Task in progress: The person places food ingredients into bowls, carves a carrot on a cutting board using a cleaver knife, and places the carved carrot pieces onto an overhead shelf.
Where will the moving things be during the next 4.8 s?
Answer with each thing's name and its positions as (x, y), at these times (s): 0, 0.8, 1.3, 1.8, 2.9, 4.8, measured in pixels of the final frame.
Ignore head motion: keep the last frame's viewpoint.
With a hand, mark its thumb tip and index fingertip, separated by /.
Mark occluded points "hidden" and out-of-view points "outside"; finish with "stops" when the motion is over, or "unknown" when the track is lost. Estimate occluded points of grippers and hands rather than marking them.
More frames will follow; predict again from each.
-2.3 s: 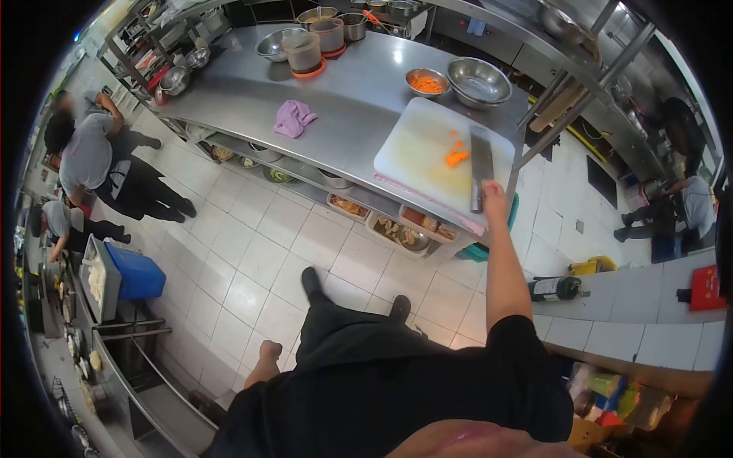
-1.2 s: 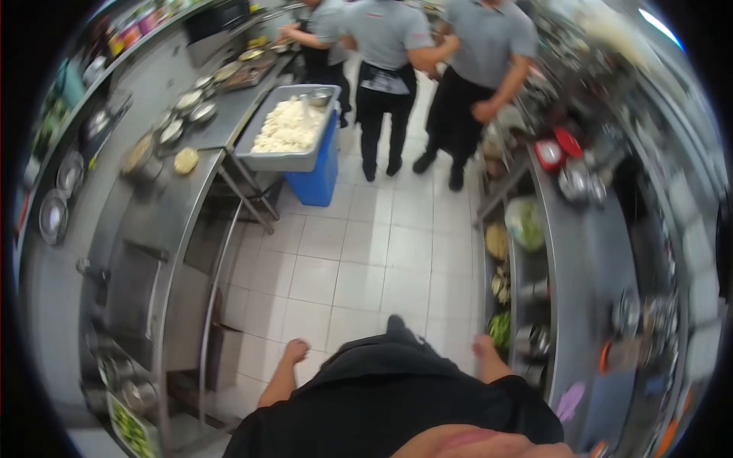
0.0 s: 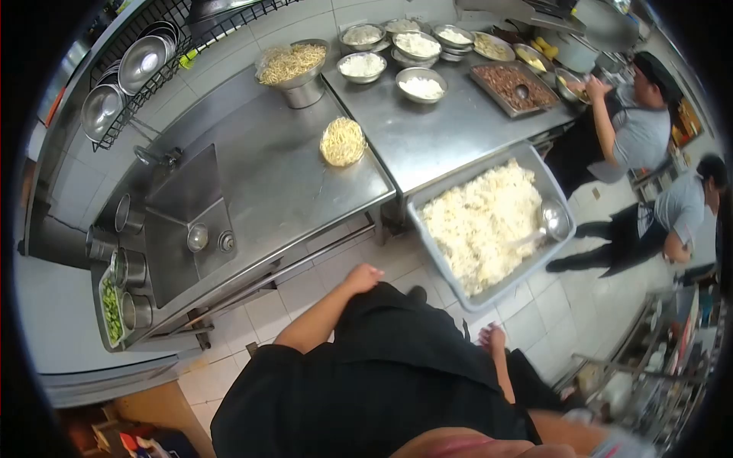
steel bowl of white food: (420, 86) (470, 118) outside outside outside hidden
left hand: (381, 274)/(372, 282) (453, 130)/(457, 131) (477, 443)/(477, 441) outside outside outside
right hand: (492, 324)/(486, 328) (458, 377)/(447, 378) outside outside outside outside

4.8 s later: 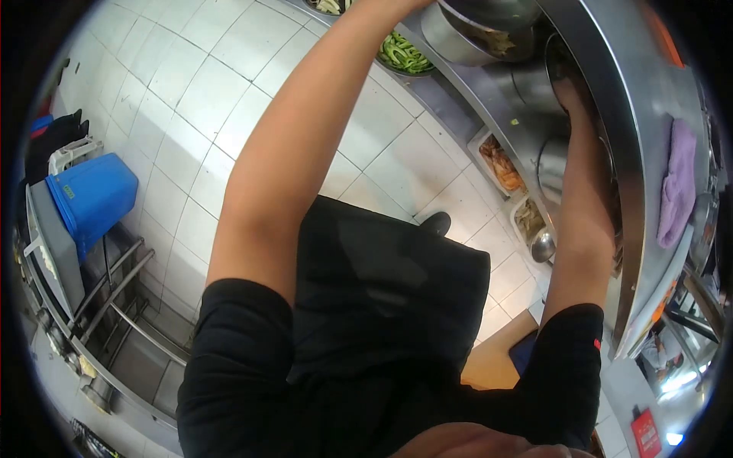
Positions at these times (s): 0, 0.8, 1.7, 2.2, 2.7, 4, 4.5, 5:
steel bowl of chopped greens: (490, 11) (484, 113) (448, 105) (515, 185) (608, 334) (665, 148) (691, 103) (691, 103)
purple cloth: (678, 183) (678, 183) (678, 183) (678, 183) (678, 183) (678, 183) (588, 299) (585, 310)
left hand: outside (460, 122)/(456, 96) (418, 119)/(419, 90) (449, 210)/(459, 127) (573, 354)/(609, 294) (652, 163)/(643, 113) unknown
right hand: (553, 63)/(571, 51) (516, 61)/(512, 46) (473, 82)/(473, 63) (556, 218)/(552, 195) (612, 369)/(629, 357) (635, 305)/(640, 300) (575, 306)/(575, 304) (587, 300)/(588, 297)

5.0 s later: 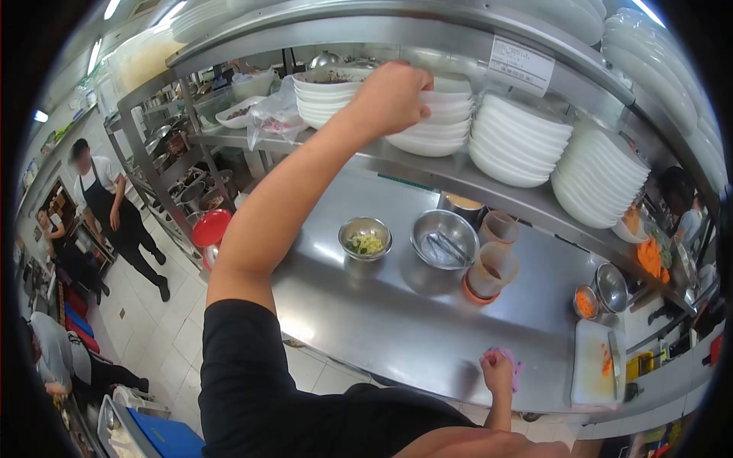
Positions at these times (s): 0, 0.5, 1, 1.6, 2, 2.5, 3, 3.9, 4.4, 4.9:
white leaf-shaped dish: (435, 85) (360, 231) (337, 204) (331, 211) hidden hidden hidden hidden hidden hidden
purple cloth: (504, 366) (495, 366) (490, 364) (521, 354) (438, 363) (449, 405) (423, 369) (428, 373) (477, 457) (433, 288)
steel pot of shredded cabbage: (317, 301) (317, 301) (317, 301) (317, 301) (317, 301) (317, 301) (356, 364) (332, 411) (376, 350) hidden
left hand: (427, 108)/(422, 93) (323, 258)/(315, 240) (330, 216)/(328, 215) (267, 302)/(265, 295) (279, 405)/(277, 399) (379, 370)/(361, 373) (342, 383)/(342, 379) (320, 428)/(319, 422) (367, 357)/(365, 360) outside
right hand: (483, 360)/(486, 358) (480, 330)/(484, 330) (502, 336)/(505, 334) (512, 334)/(512, 328) (432, 338)/(432, 328) (445, 390)/(443, 376) (413, 362)/(411, 351) (411, 370)/(406, 357) (465, 450)/(470, 452) (497, 360)/(499, 351)

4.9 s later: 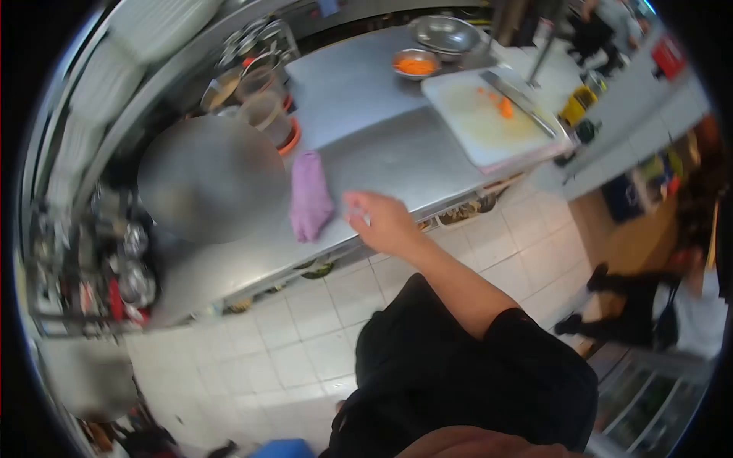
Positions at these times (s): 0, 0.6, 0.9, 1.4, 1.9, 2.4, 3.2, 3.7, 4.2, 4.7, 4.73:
steel cleaver: (515, 101) (522, 92) (508, 92) (538, 117) (543, 119) (539, 105) (550, 117) (539, 120) (558, 118) stops
carved carrot piece: (505, 108) (505, 108) (505, 106) (516, 115) (515, 109) (517, 110) (519, 109) (517, 108) (530, 105) (524, 108) (523, 109)
left hand: (350, 392)/(345, 393) (488, 138)/(483, 134) (511, 115)/(503, 104) (516, 120)/(513, 109) (515, 114)/(509, 104) (514, 118)/(510, 105) (516, 116)/(514, 107) (516, 113)/(516, 108) stops
right hand: (349, 221)/(350, 211) (542, 116)/(545, 114) (532, 110)/(533, 103) (555, 128)/(550, 123) (561, 134)/(555, 133) (556, 117)/(553, 117) (562, 129)/(558, 129) (555, 129)/(552, 131) (569, 130)/(567, 131) (572, 136)/(569, 137) (571, 137)/(568, 138)

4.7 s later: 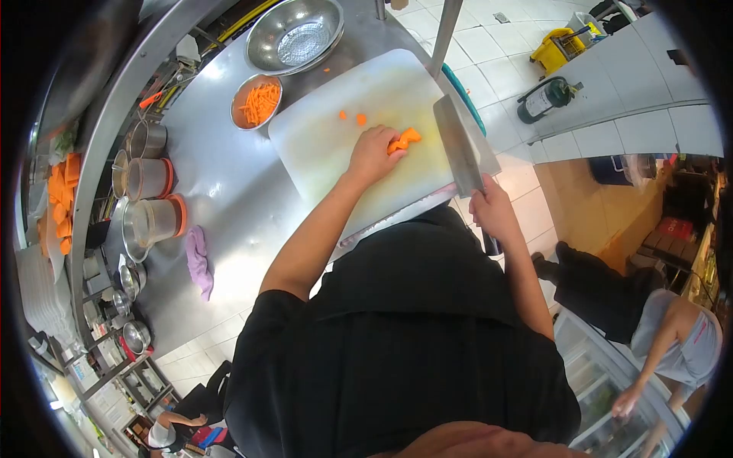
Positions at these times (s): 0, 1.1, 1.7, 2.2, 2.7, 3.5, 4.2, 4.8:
steel cleaver: (460, 152) (419, 172) (441, 153) (421, 173) (422, 167) (417, 165) (419, 165) (441, 148)
carved carrot piece: (403, 141) (418, 140) (413, 144) (421, 140) (424, 139) (420, 142) (422, 142) (416, 141)
left hand: (398, 153)/(396, 144) (399, 160)/(403, 147) (400, 163)/(407, 151) (399, 164)/(408, 152) (400, 162)/(408, 154) (403, 163)/(409, 150) stops
right hand: (473, 192)/(471, 188) (435, 216)/(435, 193) (448, 212)/(451, 192) (431, 221)/(433, 200) (433, 214)/(433, 194) (436, 210)/(435, 191) (437, 209)/(438, 190) (454, 188)/(451, 176)

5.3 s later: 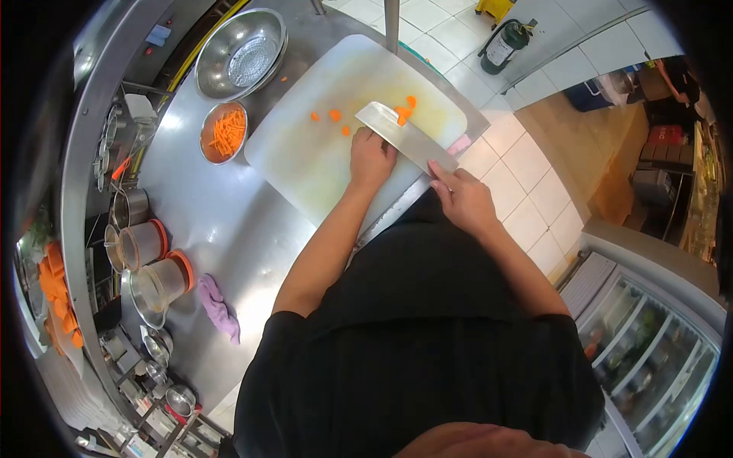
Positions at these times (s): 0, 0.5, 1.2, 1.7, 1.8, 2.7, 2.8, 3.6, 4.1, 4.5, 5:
steel cleaver: (410, 140) (405, 126) (428, 116) (413, 116) (413, 116) (427, 120) (429, 120) (437, 120) (435, 117) (443, 121) (436, 126)
carved carrot piece: (403, 114) (393, 131) (396, 116) (393, 119) (392, 119) (394, 114) (394, 118) (390, 131) (403, 141) (390, 132) (378, 132)
left hand: (393, 143)/(392, 129) (392, 140)/(392, 126) (391, 126)/(388, 109) (394, 129)/(391, 111) (394, 129)/(392, 110) (396, 127)/(392, 108) (396, 131)/(391, 108) (394, 144)/(379, 123) (390, 135)/(405, 130) (394, 149)/(386, 131) (380, 147)/(372, 132)
right hand: (437, 185)/(432, 164) (433, 163)/(428, 144) (457, 147)/(445, 136) (456, 152)/(445, 138) (458, 151)/(444, 135) (456, 142)/(445, 137) (456, 142)/(446, 138) (458, 145)/(451, 142) (457, 146)/(456, 145) (458, 151)/(458, 155) (452, 156)/(449, 159)

